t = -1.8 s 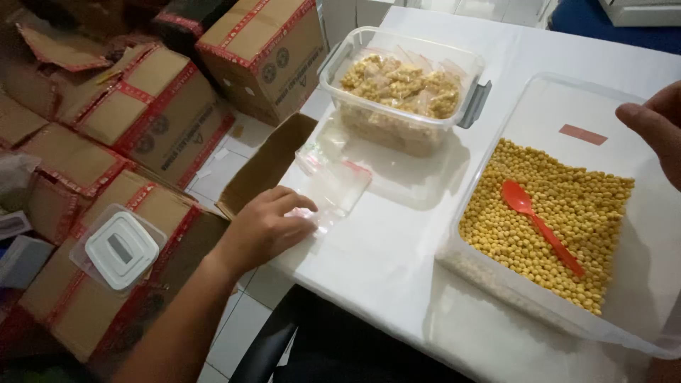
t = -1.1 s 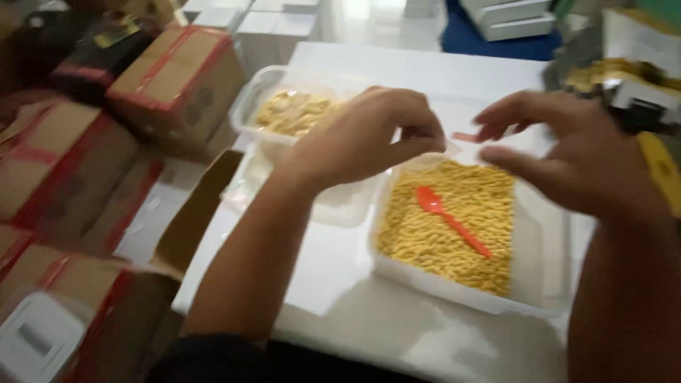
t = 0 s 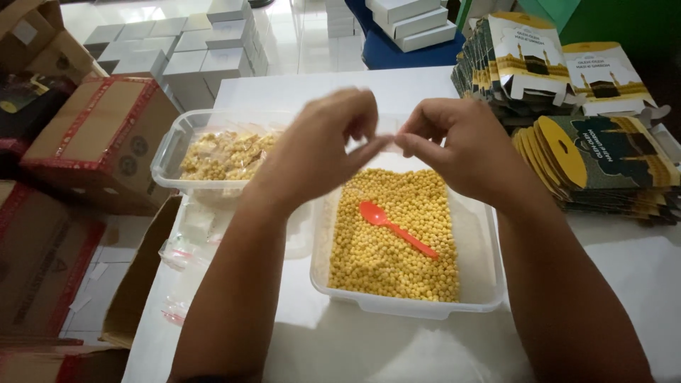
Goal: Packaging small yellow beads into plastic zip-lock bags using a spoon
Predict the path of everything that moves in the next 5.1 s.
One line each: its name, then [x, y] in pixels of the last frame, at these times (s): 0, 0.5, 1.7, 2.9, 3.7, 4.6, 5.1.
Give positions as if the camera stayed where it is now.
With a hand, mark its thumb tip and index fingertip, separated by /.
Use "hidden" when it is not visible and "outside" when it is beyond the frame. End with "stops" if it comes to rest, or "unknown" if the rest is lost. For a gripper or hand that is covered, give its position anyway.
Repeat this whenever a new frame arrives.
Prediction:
red plastic spoon: [394, 227] [394, 227] [394, 227] [394, 227] [394, 227] [397, 227] [385, 203]
small clear zip-lock bag: [388, 134] [397, 136] [403, 112] [405, 122] [407, 138] [389, 127] [390, 135]
left hand: [383, 142]/[362, 142] [399, 130]/[393, 153] [400, 115]/[389, 134] [411, 141]/[408, 99] [418, 149]/[415, 128] [404, 134]/[392, 119] [403, 142]/[390, 123]
right hand: [393, 142]/[402, 151] [389, 144]/[397, 152] [406, 121]/[417, 133] [405, 122]/[420, 136] [399, 133]/[434, 160] [397, 216]/[409, 220] [386, 189]/[399, 198]

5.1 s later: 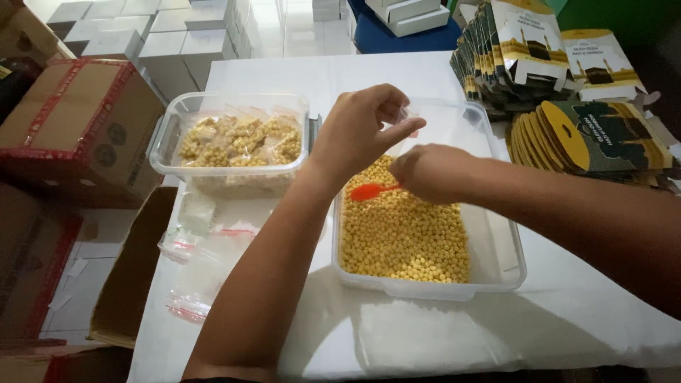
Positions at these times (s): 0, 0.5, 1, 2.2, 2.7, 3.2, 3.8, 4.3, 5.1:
red plastic spoon: [389, 188] [386, 175] [388, 207] [482, 144] [473, 131] [468, 129] [415, 244] [450, 179] [465, 112]
small clear zip-lock bag: [406, 117] [407, 113] [406, 114] [411, 141] [409, 145] [406, 149] [406, 115] [404, 131] [405, 141]
left hand: [421, 123]/[406, 104] [421, 121]/[405, 104] [420, 123]/[405, 100] [419, 161]/[417, 137] [420, 165]/[416, 144] [417, 164]/[412, 150] [424, 117]/[413, 93] [423, 140]/[421, 121] [418, 157]/[415, 145]
right hand: [393, 174]/[404, 183] [408, 171]/[407, 164] [420, 200]/[424, 200] [489, 142]/[508, 151] [477, 131]/[501, 135] [468, 132]/[492, 130] [423, 239]/[423, 245] [458, 178]/[457, 190] [487, 104]/[500, 115]

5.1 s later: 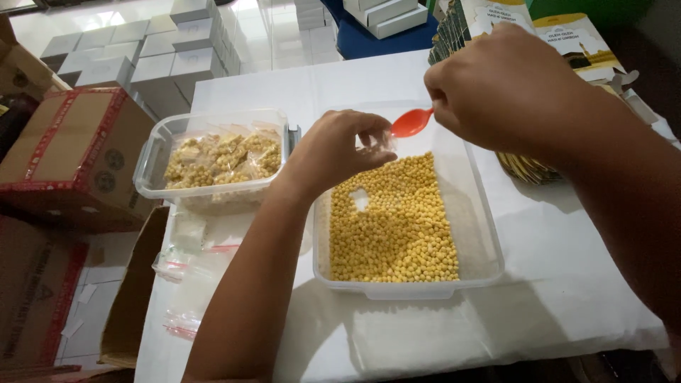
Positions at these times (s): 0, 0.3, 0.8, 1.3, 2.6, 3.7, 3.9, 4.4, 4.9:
red plastic spoon: [429, 113] [408, 178] [396, 246] [452, 146] [445, 141] [389, 242] stops
small clear zip-lock bag: [378, 145] [372, 119] [368, 116] [380, 141] [377, 145] [381, 125] [384, 127] [388, 135] [381, 114]
left hand: [393, 159]/[389, 148] [378, 109]/[375, 93] [375, 102]/[376, 85] [393, 151]/[394, 134] [396, 143]/[383, 135] [378, 106]/[378, 106] [379, 108]/[377, 109] [382, 115]/[387, 117] [393, 132]/[373, 96]
right hand: [451, 102]/[465, 112] [422, 175]/[419, 185] [400, 235]/[402, 247] [468, 145]/[458, 148] [458, 141]/[457, 146] [397, 109]/[400, 109] [398, 109]/[398, 112] [383, 121]/[392, 125] [399, 99]/[405, 101]

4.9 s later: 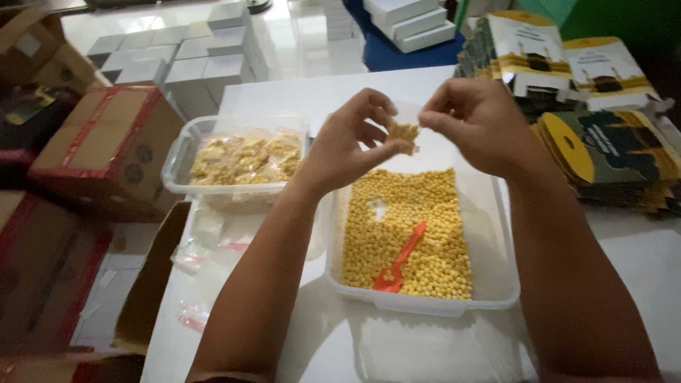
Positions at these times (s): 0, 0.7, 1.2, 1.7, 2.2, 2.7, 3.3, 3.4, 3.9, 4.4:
small clear zip-lock bag: [402, 130] [209, 154] [201, 150] stops
small clear zip-lock bag: hidden hidden [200, 311] [205, 335] [288, 215] [411, 141] [407, 129] [414, 131] [410, 116] [411, 125]
left hand: [412, 149]/[395, 112] [198, 145]/[193, 169] [212, 301]/[207, 289] [213, 348]/[192, 353] [290, 212]/[277, 213] [403, 147]/[403, 153] [416, 135]/[386, 142] [427, 137]/[392, 150] [411, 121]/[399, 136] [398, 133]/[384, 140]
right hand: [421, 117]/[427, 118] [409, 125]/[418, 136] [417, 121]/[424, 129] [413, 127]/[426, 133] [408, 151]/[413, 145] [415, 150]/[417, 158] [401, 136]/[414, 143] [402, 138]/[412, 146] [408, 129]/[415, 133] [419, 129]/[432, 138]

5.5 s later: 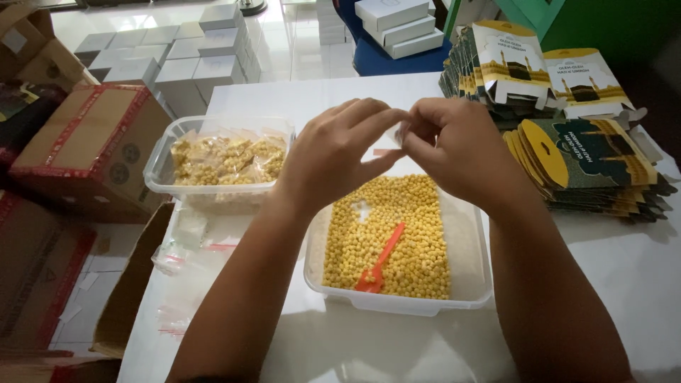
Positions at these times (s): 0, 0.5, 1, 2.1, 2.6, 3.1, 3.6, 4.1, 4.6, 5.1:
red plastic spoon: [383, 259] [383, 259] [383, 259] [379, 268] [365, 232] [383, 240] [451, 177] [458, 152] [450, 154] [396, 232]
small clear zip-lock bag: [398, 133] [401, 126] [395, 132] [387, 130] [385, 128] [387, 132] [389, 153] [394, 163] [390, 169] [383, 130]
left hand: [404, 150]/[404, 119] [414, 144]/[407, 109] [406, 137]/[403, 115] [401, 145]/[397, 112] [403, 145]/[397, 107] [405, 147]/[399, 113] [408, 171]/[404, 147] [409, 184]/[406, 154] [412, 187]/[409, 162] [398, 130]/[399, 120]
right hand: [402, 132]/[410, 150] [393, 123]/[418, 147] [394, 130]/[419, 151] [386, 257]/[388, 257] [377, 226]/[380, 232] [390, 232]/[398, 236] [458, 176]/[474, 191] [463, 150]/[478, 155] [454, 152]/[472, 159] [397, 221]/[400, 228]

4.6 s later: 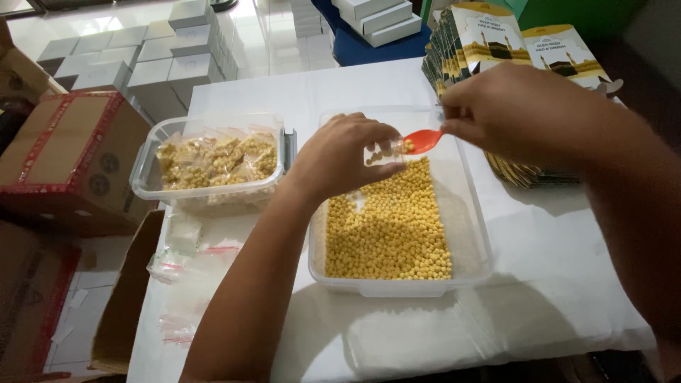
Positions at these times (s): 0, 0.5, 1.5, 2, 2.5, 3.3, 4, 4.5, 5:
red plastic spoon: [442, 133] [394, 215] [452, 157] [439, 124] [441, 126] [392, 233] [448, 128] [443, 127] [438, 129]
small clear zip-lock bag: [383, 153] [373, 114] [380, 138] [384, 143] [380, 134] [375, 130] [380, 150] stops
left hand: [406, 169]/[401, 145] [390, 113]/[388, 103] [399, 154]/[393, 131] [401, 162]/[394, 135] [387, 131]/[391, 116] [386, 130]/[392, 115] [396, 170]/[388, 145] stops
right hand: [445, 131]/[463, 136] [394, 204]/[397, 211] [462, 157]/[470, 164] [445, 120]/[467, 122] [459, 122]/[467, 129] [405, 223]/[407, 233] [461, 126]/[466, 133] [453, 126]/[463, 133] [447, 126]/[459, 135]

